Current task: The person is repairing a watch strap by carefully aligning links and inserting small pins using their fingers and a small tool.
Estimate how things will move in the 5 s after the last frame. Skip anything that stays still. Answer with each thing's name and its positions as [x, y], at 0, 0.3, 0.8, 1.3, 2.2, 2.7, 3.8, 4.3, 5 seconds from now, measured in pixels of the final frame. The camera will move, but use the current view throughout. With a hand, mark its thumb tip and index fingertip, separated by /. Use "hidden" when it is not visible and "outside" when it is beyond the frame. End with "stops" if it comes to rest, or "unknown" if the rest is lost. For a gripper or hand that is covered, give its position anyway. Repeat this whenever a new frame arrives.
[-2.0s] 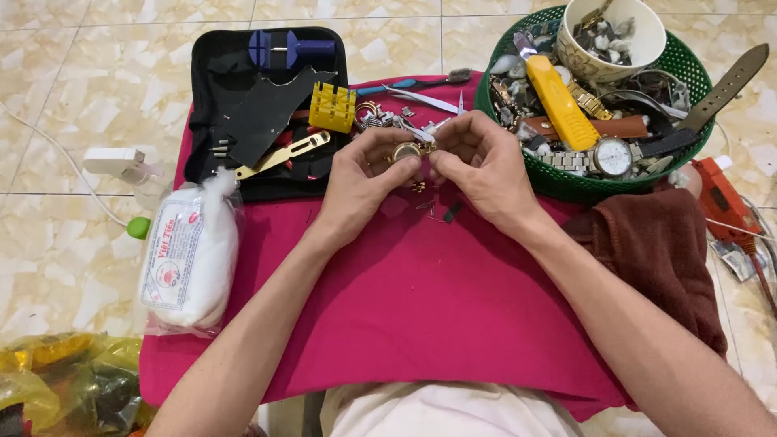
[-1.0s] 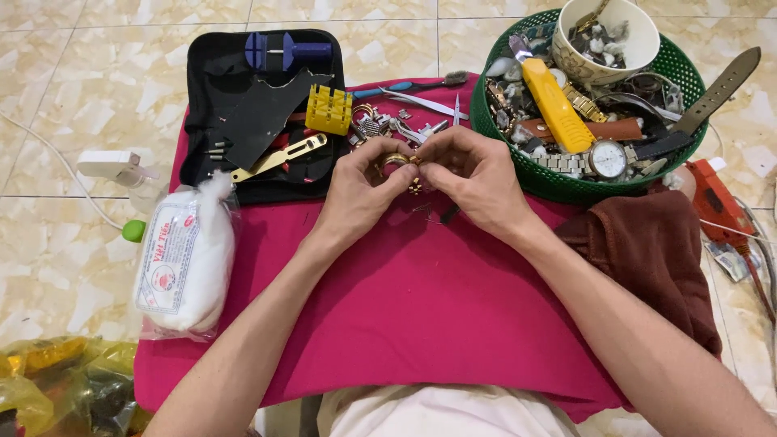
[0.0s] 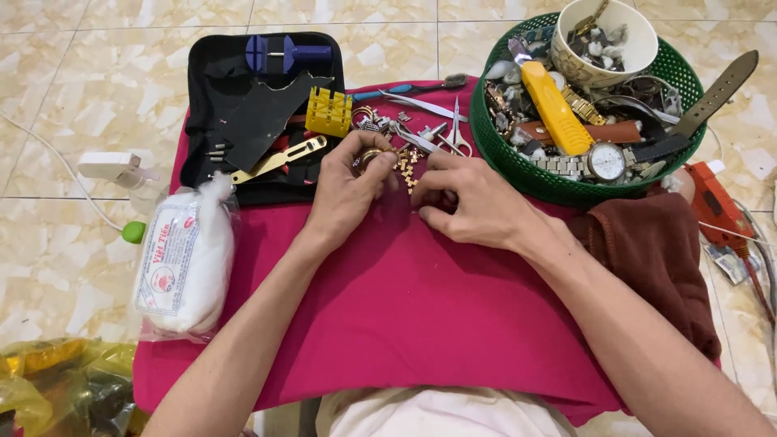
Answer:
gold watch case: [374, 158] [378, 163] [380, 168] [393, 169] [397, 171] [397, 170] [398, 167] stops
gold link watch strap: [407, 170] [407, 171] [410, 175] [413, 183] [420, 186] hidden hidden [417, 183] [420, 179]
left hand: [390, 157]/[393, 153] [397, 165]/[397, 159] [397, 170]/[400, 164] [407, 179]/[409, 169] [414, 181]/[412, 169] [412, 180]/[411, 167] [412, 179]/[416, 160] [402, 172]/[413, 144] [411, 178]/[411, 155]
right hand: [424, 212]/[420, 205] [418, 207]/[426, 207] [429, 200]/[417, 198] [430, 165]/[422, 153] [423, 164]/[415, 161] [421, 165]/[408, 159] [424, 172]/[414, 163] [428, 164]/[419, 145] [444, 155]/[438, 144]

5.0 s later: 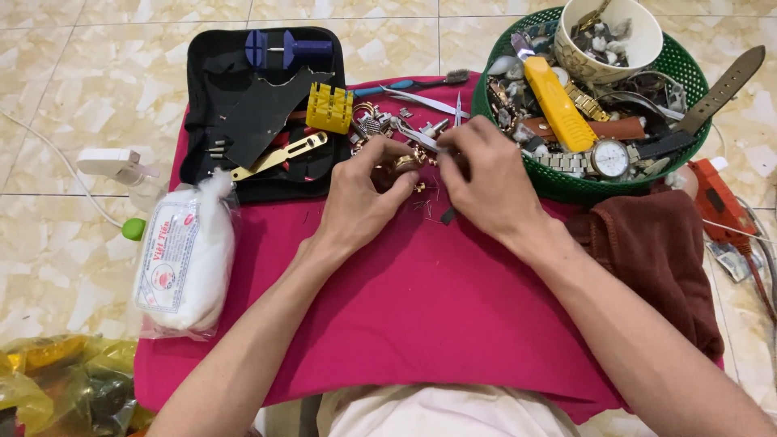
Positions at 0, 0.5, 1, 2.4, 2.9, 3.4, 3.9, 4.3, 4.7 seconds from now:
small watchmaker's hammer: [433, 127] [433, 127] [430, 137] [424, 146] [418, 151] [418, 150] [422, 144] [418, 155] [424, 149]
left hand: [411, 178]/[412, 154] [398, 181]/[398, 164] [403, 174]/[401, 157] [402, 179]/[399, 162] stops
right hand: [445, 154]/[438, 144] [469, 168]/[462, 155] [460, 165]/[450, 149] [449, 158]/[440, 159] [441, 163]/[441, 164] [441, 161]/[439, 162] [445, 158]/[440, 162] stops

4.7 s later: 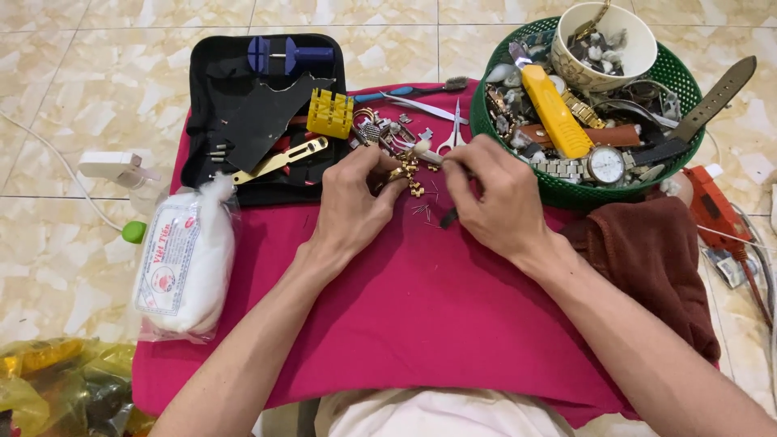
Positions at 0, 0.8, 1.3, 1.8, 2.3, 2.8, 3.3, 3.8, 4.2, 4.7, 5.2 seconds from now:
right hand: [448, 158]/[443, 160] [449, 160]/[444, 163] [446, 164]/[444, 167] [448, 161]/[443, 166] [455, 159]/[446, 172] [447, 169]/[446, 180] [456, 156]/[448, 173] [459, 151]/[452, 162] [450, 162]/[445, 168] stops

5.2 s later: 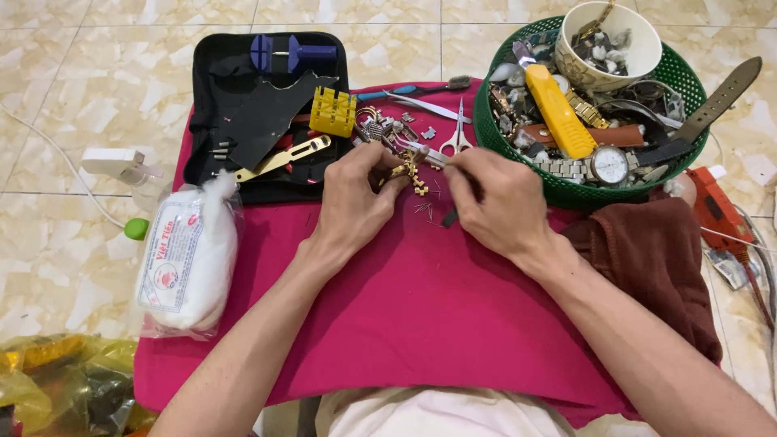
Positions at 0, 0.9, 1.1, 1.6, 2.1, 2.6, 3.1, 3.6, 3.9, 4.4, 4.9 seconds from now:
gold watch case: [397, 171] [385, 159] [384, 161] [369, 164] [353, 159] [342, 153] hidden hidden hidden [359, 159] [368, 158]
gold link watch strap: [418, 182] [414, 178] [414, 182] [410, 177] [397, 164] [397, 164] [393, 162] [388, 180] [394, 184] [395, 185] [412, 186]
small watchmaker's hammer: [424, 154] [435, 121] [427, 137] stops
metal tweezers: [432, 155] [432, 155] [432, 155] [432, 155] [420, 154] [435, 129] stops
left hand: [404, 179]/[400, 165] [397, 163]/[403, 145] [397, 162]/[404, 146] [391, 160]/[394, 159] [370, 146]/[381, 148] [349, 136]/[356, 134] [366, 145]/[374, 145] [370, 148]/[378, 147] [354, 141]/[360, 138] [375, 148]/[385, 142] [386, 163]/[384, 150]
right hand: [454, 163]/[447, 165] [477, 171]/[451, 133] [479, 175]/[451, 142] [428, 187]/[422, 179] [442, 169]/[430, 152] [462, 153]/[449, 144] [421, 181]/[402, 164] [412, 190]/[395, 174] [418, 187]/[401, 179] [396, 189]/[389, 173] [421, 167]/[413, 156]

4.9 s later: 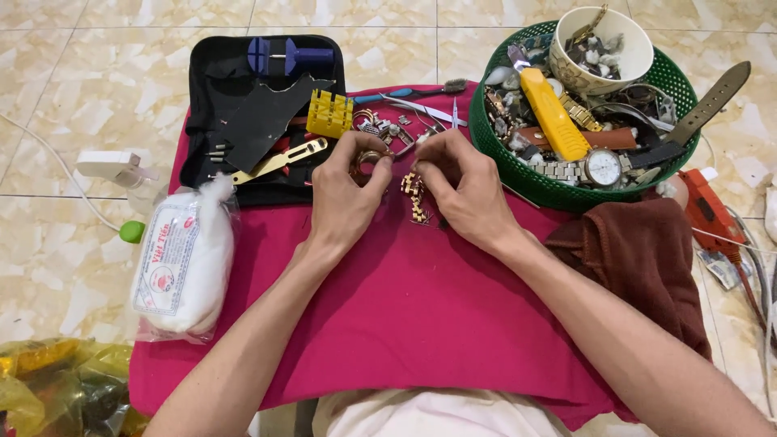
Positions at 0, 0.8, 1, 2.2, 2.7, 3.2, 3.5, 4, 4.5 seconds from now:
gold watch case: [368, 158] [382, 164] [385, 166] [384, 166] [383, 166] [384, 168] [385, 169] [392, 171] [393, 173]
left hand: [386, 163]/[384, 150] [398, 174]/[398, 157] [400, 176]/[400, 159] [402, 172]/[403, 165] [401, 172]/[401, 166] [403, 174]/[402, 167] [403, 173]/[404, 166] [408, 176]/[411, 168] [409, 180]/[412, 170]
right hand: [421, 167]/[412, 156] [420, 171]/[418, 159] [419, 170]/[417, 157] [440, 165]/[427, 157] [445, 203]/[441, 199] [434, 197]/[444, 192] [437, 209]/[442, 197] [435, 169]/[421, 164] [425, 167]/[412, 160]

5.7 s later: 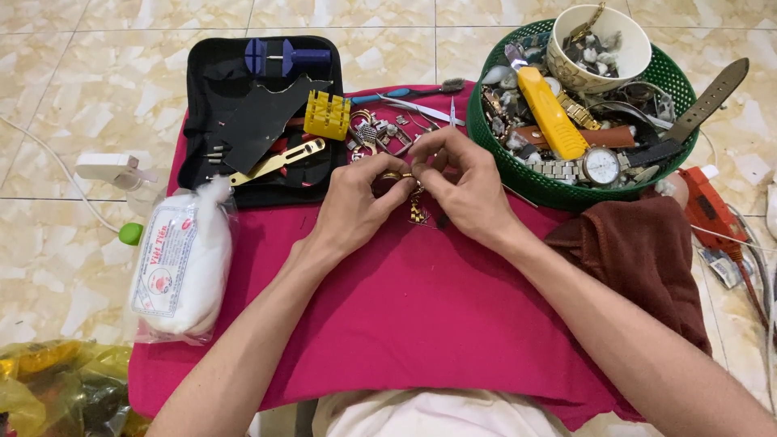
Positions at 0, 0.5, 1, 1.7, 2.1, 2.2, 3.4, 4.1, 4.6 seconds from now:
small watchmaker's hammer: [421, 137] [421, 137] [421, 137] [428, 139] [417, 146] [418, 143] [413, 155] [415, 145] [410, 158]
metal tweezers: [425, 125] [425, 125] [425, 125] [451, 125] stops
right hand: [419, 169]/[412, 153] [422, 170]/[412, 166] [438, 156]/[429, 152] [462, 166]/[460, 158] [447, 163]/[455, 157] [451, 160]/[453, 157] [441, 172]/[434, 168] [447, 163]/[436, 156] [435, 173]/[430, 167]

